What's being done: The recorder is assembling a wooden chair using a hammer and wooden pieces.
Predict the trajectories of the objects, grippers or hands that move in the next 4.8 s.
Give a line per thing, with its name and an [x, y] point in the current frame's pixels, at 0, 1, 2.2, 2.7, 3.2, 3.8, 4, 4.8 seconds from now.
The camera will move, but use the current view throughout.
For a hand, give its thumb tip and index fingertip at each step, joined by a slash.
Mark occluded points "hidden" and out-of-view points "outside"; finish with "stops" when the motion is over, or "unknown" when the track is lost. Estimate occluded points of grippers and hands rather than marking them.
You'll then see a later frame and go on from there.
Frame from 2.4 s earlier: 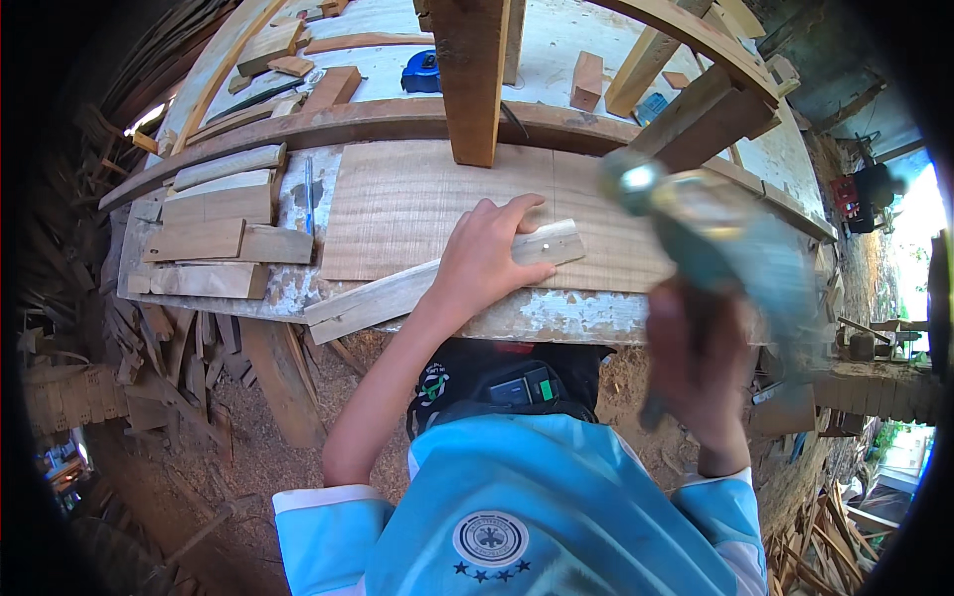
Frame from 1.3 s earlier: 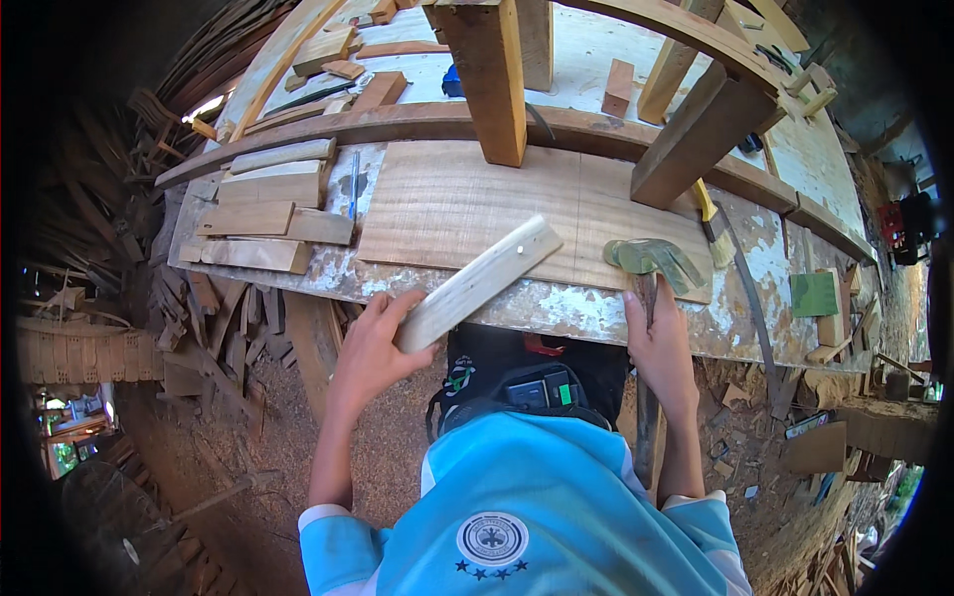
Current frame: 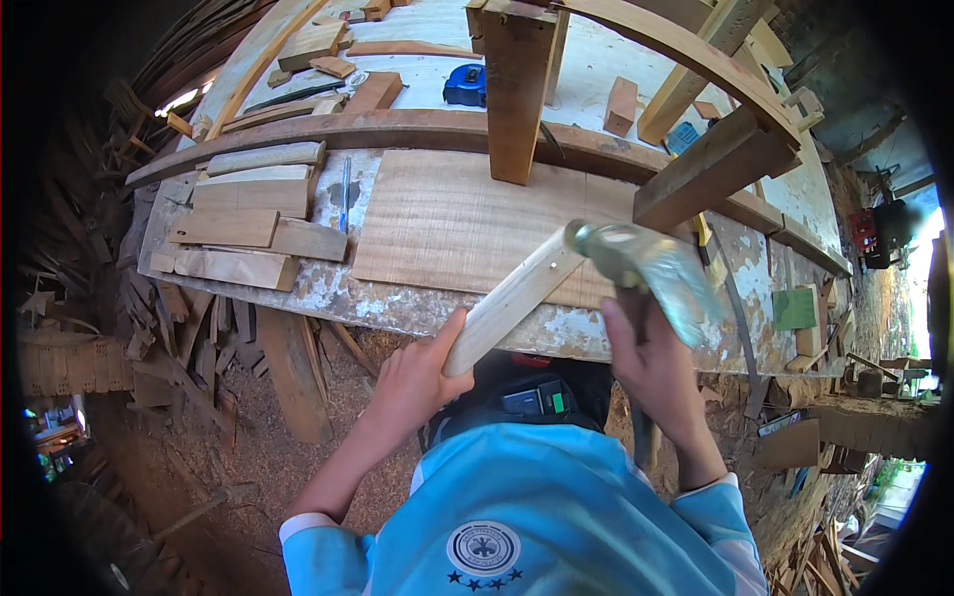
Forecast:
claw hammer with wooden handle: [638, 310] [622, 323] [673, 311] [630, 314] [648, 299] [667, 316] [626, 315] [659, 313]
right hand: [596, 305]/[608, 270] [599, 301]/[615, 256] [623, 309]/[632, 283] [613, 298]/[616, 286] [604, 304]/[617, 276] [613, 326]/[622, 284] [606, 309]/[616, 282] [621, 308]/[626, 283]

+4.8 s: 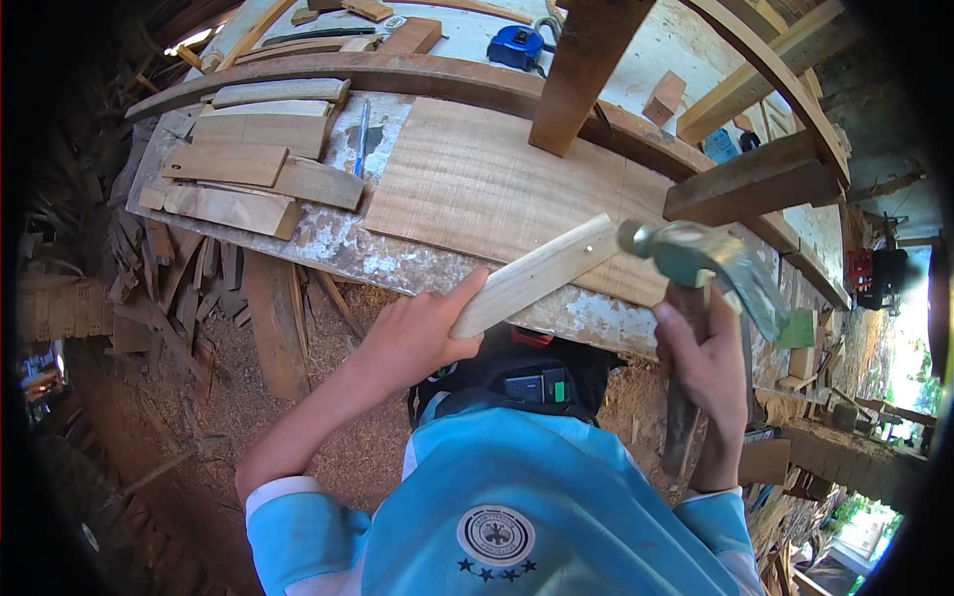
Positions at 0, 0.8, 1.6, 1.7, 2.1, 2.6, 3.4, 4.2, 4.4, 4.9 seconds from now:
claw hammer with wooden handle: [690, 313] [655, 318] [674, 357] [640, 349] [647, 340] [702, 366] [686, 300] [691, 309] stops
pale curved wooden slat: [504, 295] [487, 319] [506, 337] [503, 334] [505, 337] [507, 337] [452, 309] [388, 275] [414, 263] [447, 267]
left hand: [470, 345]/[473, 271] [461, 352]/[475, 313] [489, 383]/[484, 313] [489, 383]/[483, 313] [484, 387]/[481, 317] [487, 387]/[483, 316] [422, 352]/[463, 320] [369, 370]/[406, 294] [392, 369]/[419, 284] [442, 394]/[432, 339]
right hand: [654, 302]/[660, 276] [647, 296]/[654, 276] [645, 354]/[649, 320] [630, 349]/[632, 317] [631, 337]/[637, 311] [661, 367]/[664, 340] [656, 278]/[668, 248] [539, 263]/[538, 251] [479, 320]/[489, 313] [461, 344]/[466, 330]

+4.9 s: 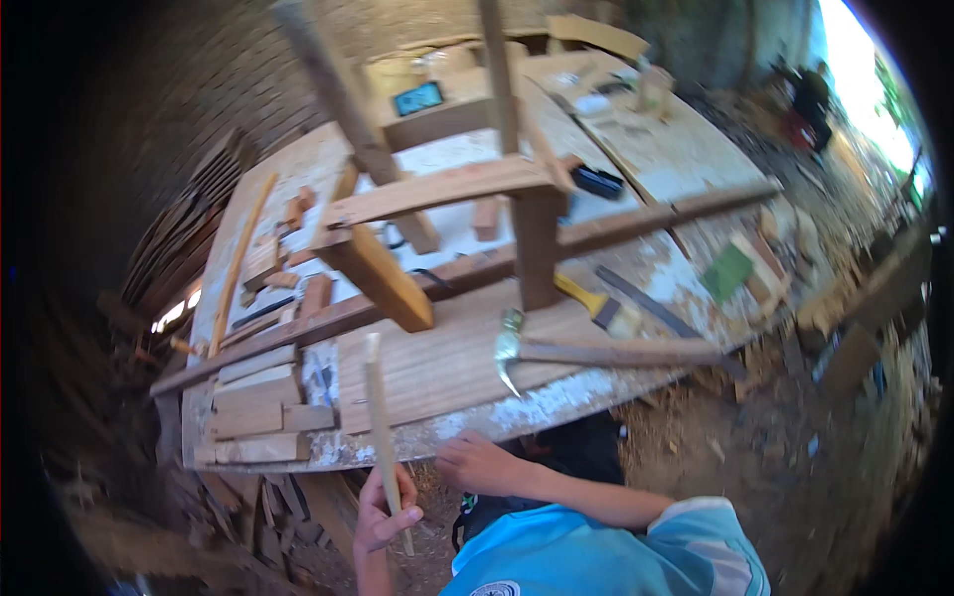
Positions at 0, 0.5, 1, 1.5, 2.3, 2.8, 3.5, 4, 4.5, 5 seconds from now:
claw hammer with wooden handle: [596, 353] [596, 353] [596, 353] [596, 353] [596, 353] [596, 353] [632, 376] [717, 343] [776, 341] [791, 343]
pale curved wooden slat: [383, 440] [413, 440] [436, 436] [415, 433] [249, 335] [266, 287] [380, 295] [356, 214] [340, 135] [433, 107]
wooden chair frame: [435, 179] [435, 179] [435, 179] [435, 179] [435, 179] [432, 192] [441, 167] [436, 148] [435, 134] [493, 100]
left hand: [418, 514]/[402, 484] [456, 498]/[438, 464] [480, 490]/[461, 462] [465, 495]/[442, 467] [287, 354]/[278, 335] [268, 307]/[283, 291] [317, 263]/[359, 262] [331, 176]/[352, 201] [345, 96]/[337, 123] [441, 82]/[439, 101]
right hand: [448, 482]/[447, 471] [476, 483]/[486, 471] [488, 468]/[497, 463] [497, 498]/[499, 467] [605, 277]/[601, 253] [535, 160]/[503, 197] [613, 392]/[604, 370] [733, 378]/[719, 361] [781, 369]/[773, 364] [798, 372]/[788, 372]

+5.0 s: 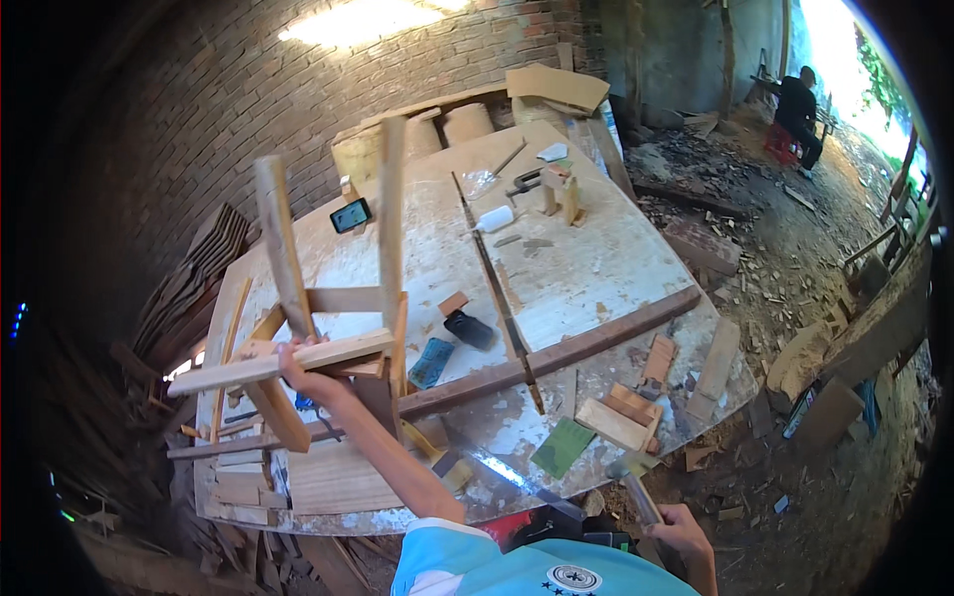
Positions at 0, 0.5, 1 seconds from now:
claw hammer with wooden handle: [644, 504] [651, 507] [727, 579]
pale curved wooden slat: [280, 362] [322, 267] [463, 377]
wooden chair frame: [331, 328] [367, 285] [543, 368]
left hand: [277, 347]/[291, 342] [365, 273]/[361, 278] [555, 459]/[548, 392]
right hand: [643, 532]/[640, 525] [690, 508]/[674, 508] [739, 591]/[722, 586]

